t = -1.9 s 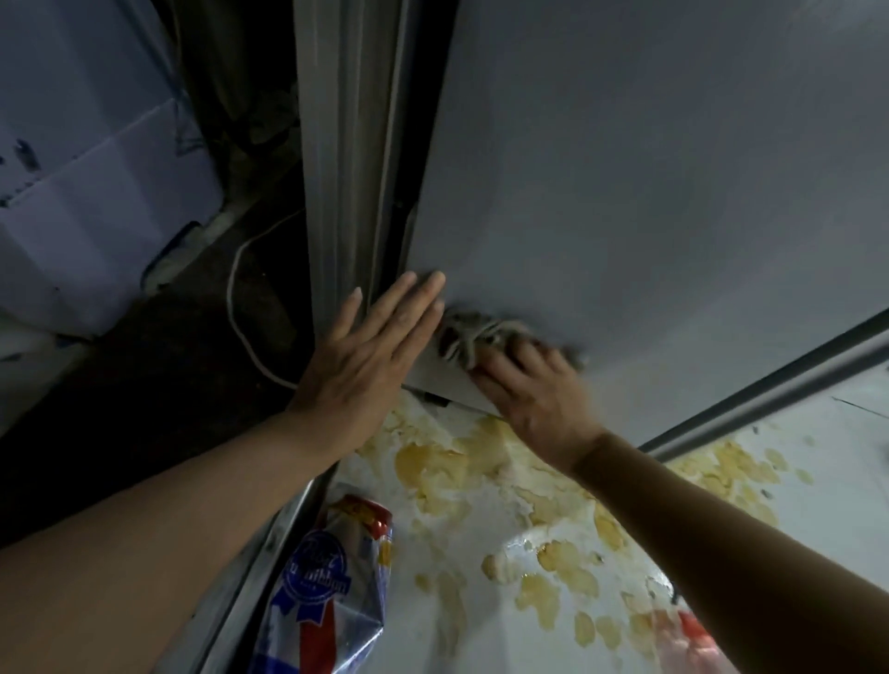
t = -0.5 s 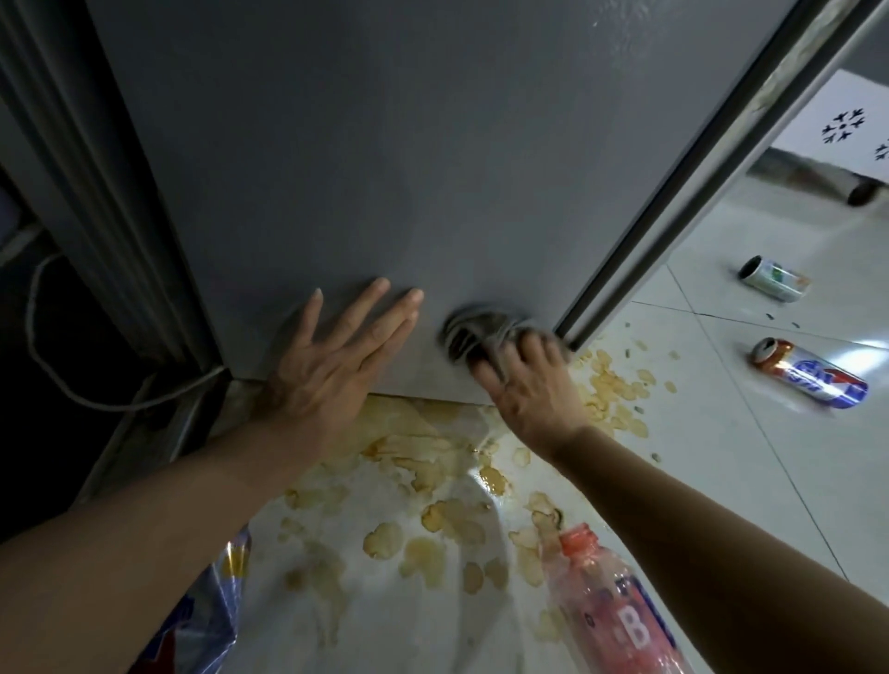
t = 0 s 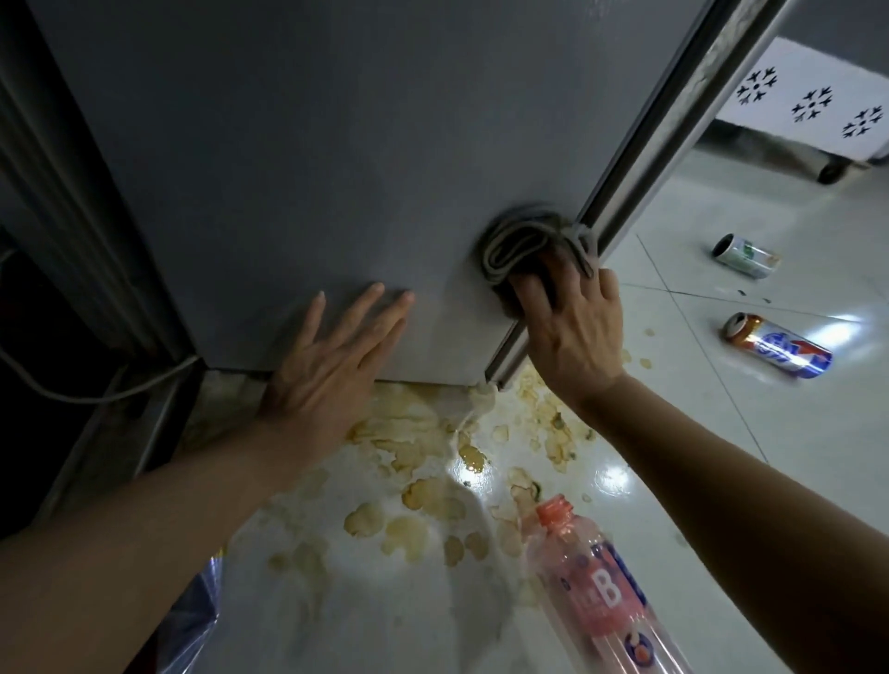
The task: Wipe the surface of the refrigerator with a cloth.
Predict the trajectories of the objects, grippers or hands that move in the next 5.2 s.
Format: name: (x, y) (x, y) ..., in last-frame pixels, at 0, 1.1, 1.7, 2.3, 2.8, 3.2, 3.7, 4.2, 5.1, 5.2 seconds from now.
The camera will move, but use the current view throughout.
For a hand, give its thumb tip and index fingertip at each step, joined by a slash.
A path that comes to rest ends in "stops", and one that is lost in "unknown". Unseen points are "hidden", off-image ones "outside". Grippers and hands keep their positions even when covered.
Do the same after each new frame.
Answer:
gray-brown cloth: (532, 250) (353, 369) (207, 353) (376, 378) (475, 380) (575, 387) (648, 382) (677, 344) (829, 238) (841, 222)
gray lower refrigerator door: (653, 174) (653, 174) (653, 174) (653, 174) (608, 205) (705, 161) (669, 111) stops
left hand: (355, 370)/(405, 304) (188, 385)/(241, 317) (86, 395)/(131, 316) (278, 367)/(329, 323) (419, 354)/(468, 316) (441, 370)/(475, 323) (533, 321)/(620, 270) (586, 287)/(662, 233) (741, 215)/(836, 121) (762, 205)/(851, 105)
right hand: (530, 288)/(523, 260) (376, 411)/(343, 383) (210, 406)/(172, 381) (390, 409)/(378, 403) (496, 419)/(482, 399) (573, 401)/(559, 376) (677, 401)/(651, 377) (705, 357)/(680, 320) (863, 257)/(840, 216) (870, 242)/(847, 202)

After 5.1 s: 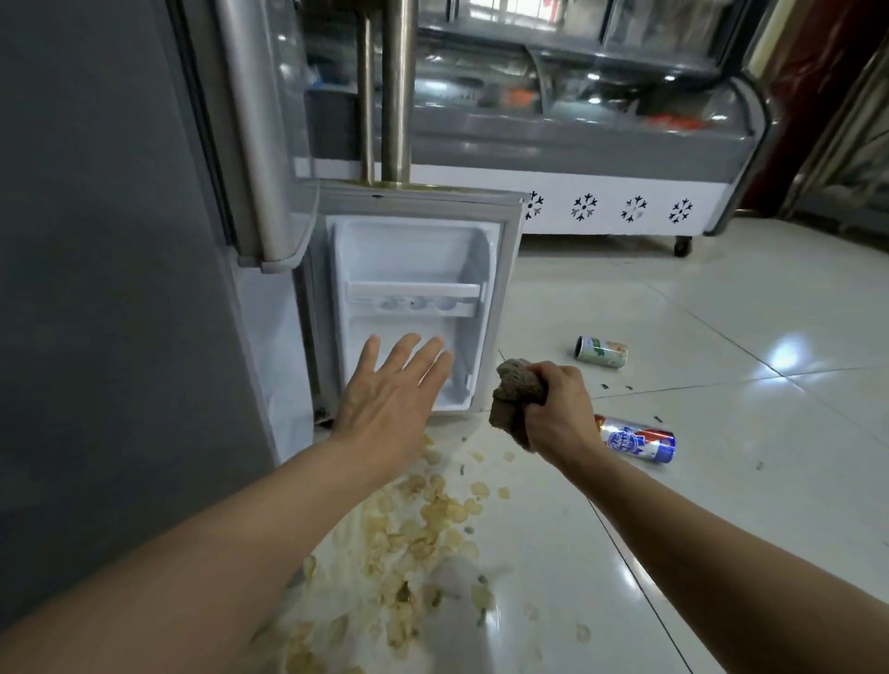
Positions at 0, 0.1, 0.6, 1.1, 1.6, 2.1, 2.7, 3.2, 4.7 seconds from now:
gray-brown cloth: (515, 396) (527, 378) (551, 315) (554, 311) (560, 324) (516, 340) (389, 357) (352, 398) (332, 558)
gray lower refrigerator door: (413, 299) (413, 299) (413, 299) (443, 315) (445, 338) (417, 402) (320, 424) (299, 441) (305, 424)
left hand: (418, 408)/(451, 335) (440, 392)/(465, 317) (517, 257)/(510, 201) (545, 229)/(538, 177) (546, 256)/(554, 214) (479, 288)/(488, 251) (300, 319)/(322, 285) (225, 360)/(290, 305) (243, 524)/(273, 478)
right hand: (540, 408)/(519, 377) (549, 391)/(527, 362) (570, 327)/(551, 296) (572, 322)/(554, 293) (581, 334)/(560, 301) (540, 350)/(512, 315) (407, 365)/(380, 334) (373, 395)/(348, 368) (322, 575)/(346, 546)

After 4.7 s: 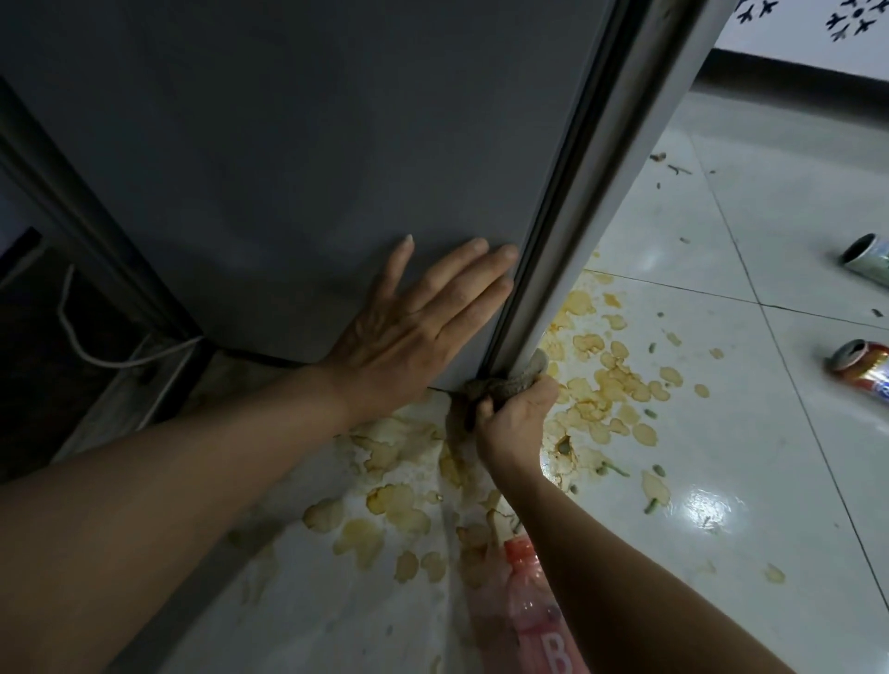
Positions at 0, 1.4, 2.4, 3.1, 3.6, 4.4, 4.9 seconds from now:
gray-brown cloth: (503, 385) outside hidden hidden hidden hidden hidden
right hand: (489, 398)/(520, 379) outside unknown

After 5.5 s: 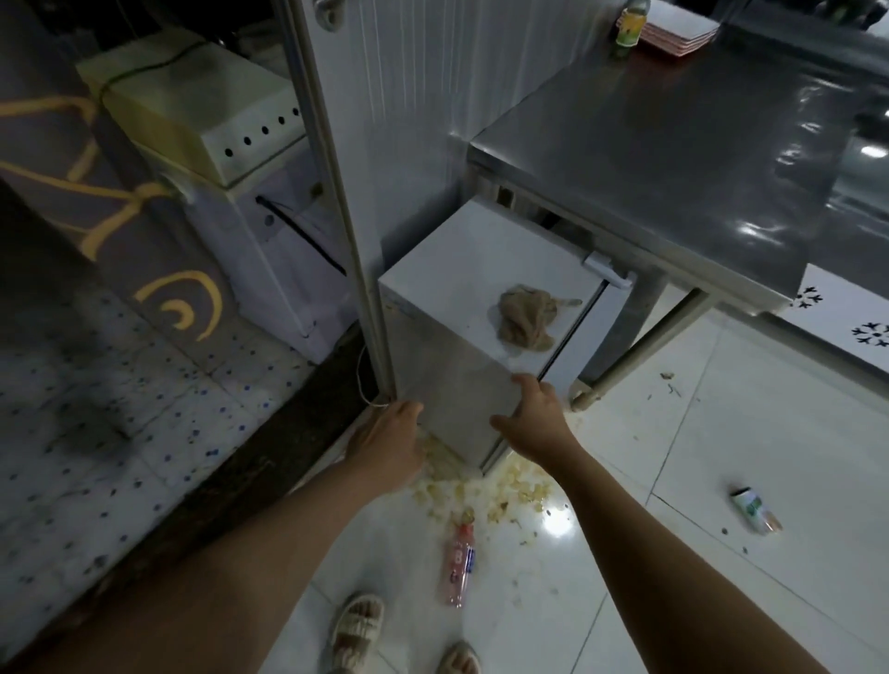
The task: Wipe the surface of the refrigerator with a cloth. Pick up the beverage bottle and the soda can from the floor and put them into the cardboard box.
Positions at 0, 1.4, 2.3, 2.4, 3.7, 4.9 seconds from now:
pink plastic beverage bottle: (461, 563) (448, 549) (414, 517) (402, 506) (439, 522) outside
crushed blue and silver can: hidden (359, 467) (359, 467) (359, 465) (400, 474) outside
left hand: (422, 440)/(422, 397) (396, 535)/(406, 511) (364, 507)/(369, 479) (358, 499)/(359, 469) (390, 507)/(383, 470) outside
right hand: (489, 416)/(513, 373) (433, 567)/(464, 555) (398, 533)/(432, 520) (387, 521)/(420, 508) (418, 527)/(464, 522) unknown

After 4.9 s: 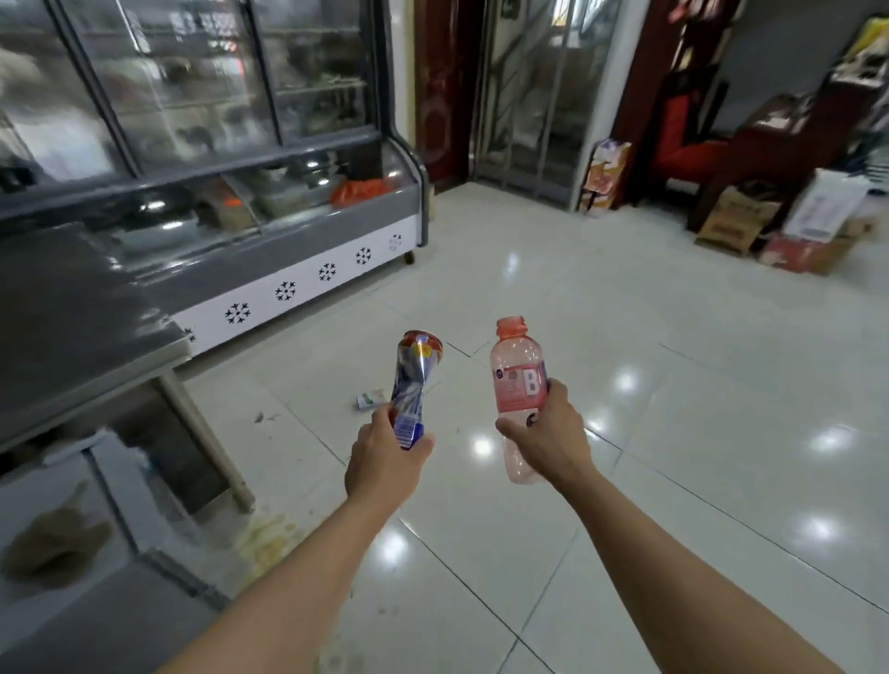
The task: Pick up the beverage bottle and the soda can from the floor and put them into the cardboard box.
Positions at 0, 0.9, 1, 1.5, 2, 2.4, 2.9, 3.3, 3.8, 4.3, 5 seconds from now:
pink plastic beverage bottle: (520, 392) (678, 227) (677, 211) (669, 162) (640, 135) (621, 120) (598, 105) (577, 94) (558, 88) (520, 87) (469, 85)
crushed blue and silver can: (413, 388) (602, 216) (602, 202) (612, 157) (595, 134) (584, 118) (570, 103) (553, 96) (536, 92) (508, 88) (460, 92)
left hand: (427, 428)/(393, 405) (612, 238)/(590, 233) (610, 221)/(589, 218) (620, 171)/(601, 168) (603, 144)/(588, 142) (591, 125)/(577, 126) (577, 109)/(565, 109) (560, 101)/(549, 101) (543, 96)/(533, 96) (517, 90)/(507, 92) (468, 92)/(461, 95)
right hand: (500, 421)/(538, 386) (664, 237)/(688, 226) (664, 220)/(687, 210) (659, 169)/(677, 162) (634, 140)/(645, 134) (615, 123)/(626, 118) (594, 108)/(602, 104) (575, 98)/(580, 94) (556, 91)/(560, 87) (521, 90)/(520, 87) (472, 89)/(468, 87)

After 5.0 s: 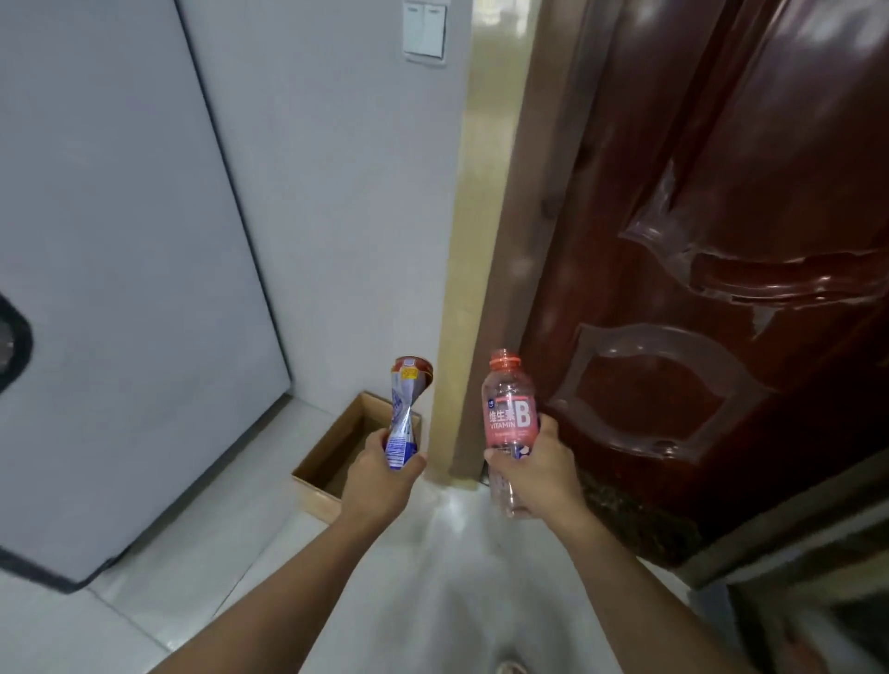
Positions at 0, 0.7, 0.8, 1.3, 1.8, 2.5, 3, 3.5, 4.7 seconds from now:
pink plastic beverage bottle: (510, 424) (423, 339) (409, 339) (371, 368) (369, 422) (371, 458) (375, 456) (375, 456) hidden
crushed blue and silver can: (406, 410) (353, 380) (349, 378) (335, 393) (346, 442) (353, 472) (355, 465) (355, 465) hidden
left hand: (425, 448)/(391, 427) (379, 385)/(355, 399) (372, 381)/(352, 396) (353, 390)/(341, 407) (361, 437)/(349, 456) (367, 470)/(356, 485) (361, 453)/(345, 469) (319, 408)/(301, 421) outside
right hand: (484, 453)/(526, 421) (415, 356)/(430, 337) (402, 355)/(416, 336) (369, 380)/(377, 364) (368, 434)/(372, 419) (372, 467)/(375, 452) (371, 451)/(369, 436) (334, 397)/(337, 378) (43, 592)/(23, 522)

